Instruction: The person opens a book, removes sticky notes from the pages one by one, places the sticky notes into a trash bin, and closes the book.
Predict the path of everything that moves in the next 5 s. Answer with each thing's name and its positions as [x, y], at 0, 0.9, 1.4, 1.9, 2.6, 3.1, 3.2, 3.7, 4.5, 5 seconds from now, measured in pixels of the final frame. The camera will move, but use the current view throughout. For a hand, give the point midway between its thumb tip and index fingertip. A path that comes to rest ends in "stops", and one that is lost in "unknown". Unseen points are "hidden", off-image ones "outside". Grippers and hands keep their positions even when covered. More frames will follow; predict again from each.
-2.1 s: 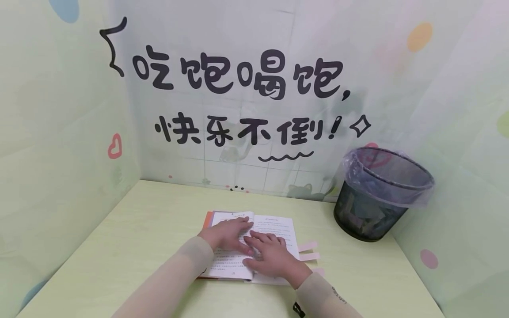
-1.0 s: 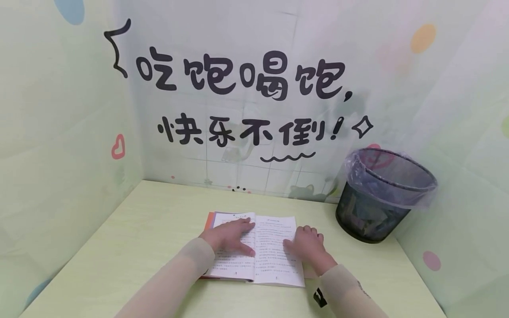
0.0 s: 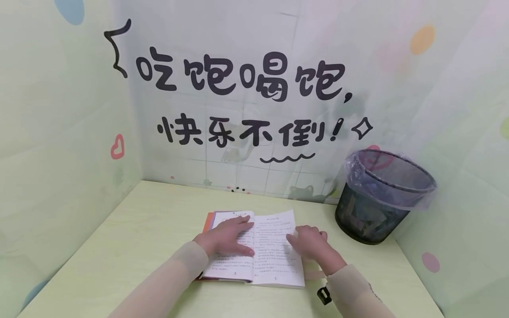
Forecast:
left hand: [247, 237] [248, 237] [241, 233] [213, 232] [208, 226] [241, 238] [244, 238] stops
right hand: [285, 234] [279, 217] [270, 224] [246, 240] [233, 257] [234, 256] [234, 256] [235, 254] [284, 240] [282, 224]

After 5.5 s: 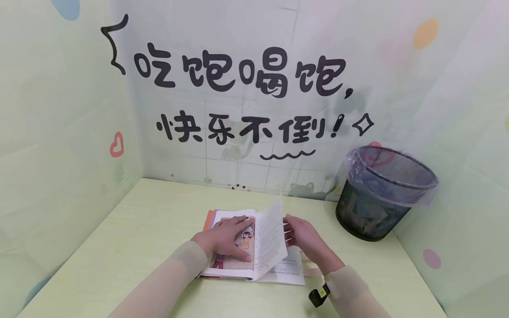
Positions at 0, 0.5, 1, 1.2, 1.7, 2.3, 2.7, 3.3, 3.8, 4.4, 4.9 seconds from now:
blue square sticky note: hidden hidden hidden [275, 244] [275, 244] [275, 244] [275, 244] [275, 244] [275, 248] [275, 248] [292, 221]
left hand: [246, 238] [243, 235] [219, 233] [213, 233] [208, 228] [244, 239] stops
right hand: [273, 219] [258, 235] [245, 240] [239, 248] [234, 259] [232, 261] [234, 261] [248, 249] [275, 239] [278, 242] [298, 220]

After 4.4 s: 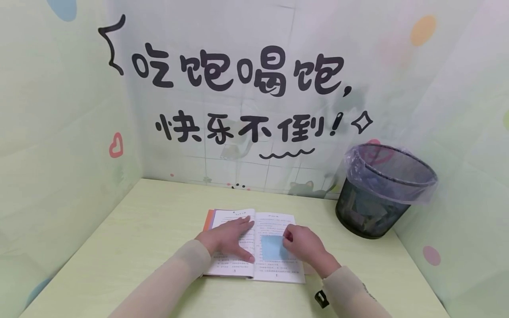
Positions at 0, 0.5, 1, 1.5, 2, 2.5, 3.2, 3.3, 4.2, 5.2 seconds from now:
blue square sticky note: [274, 247] [292, 220] [346, 169] [388, 151] hidden hidden hidden hidden hidden hidden
pink sticky note strip: [309, 244] [309, 244] [309, 244] [309, 244] [309, 244] [309, 244] [308, 244] [309, 244] [356, 168] hidden
right hand: [278, 241] [298, 219] [353, 172] [397, 157] [381, 165] [319, 203] [309, 245] [310, 245] [357, 174] [338, 180]

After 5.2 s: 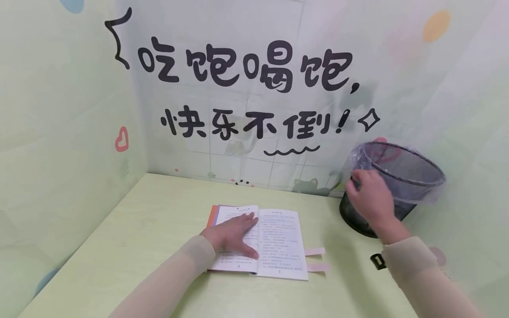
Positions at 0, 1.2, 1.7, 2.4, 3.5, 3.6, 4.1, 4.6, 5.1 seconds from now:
right hand: [344, 179] [290, 234] [283, 215] [275, 217] [241, 242] [240, 242] [240, 243] [244, 241] [287, 225]

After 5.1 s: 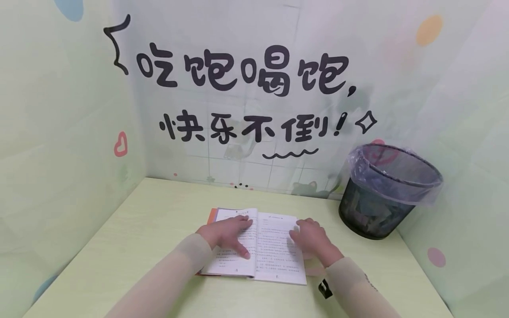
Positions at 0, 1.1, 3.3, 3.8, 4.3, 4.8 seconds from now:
right hand: [286, 228] [286, 226] [238, 245] [237, 247] [240, 246] [286, 237]

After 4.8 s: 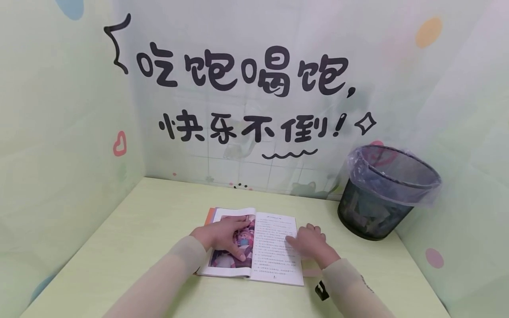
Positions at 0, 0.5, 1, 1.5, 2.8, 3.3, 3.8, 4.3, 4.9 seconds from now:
right hand: [285, 237] [282, 234] [272, 215] [262, 225] [234, 248] [231, 250] [242, 243] [286, 241] [283, 235]

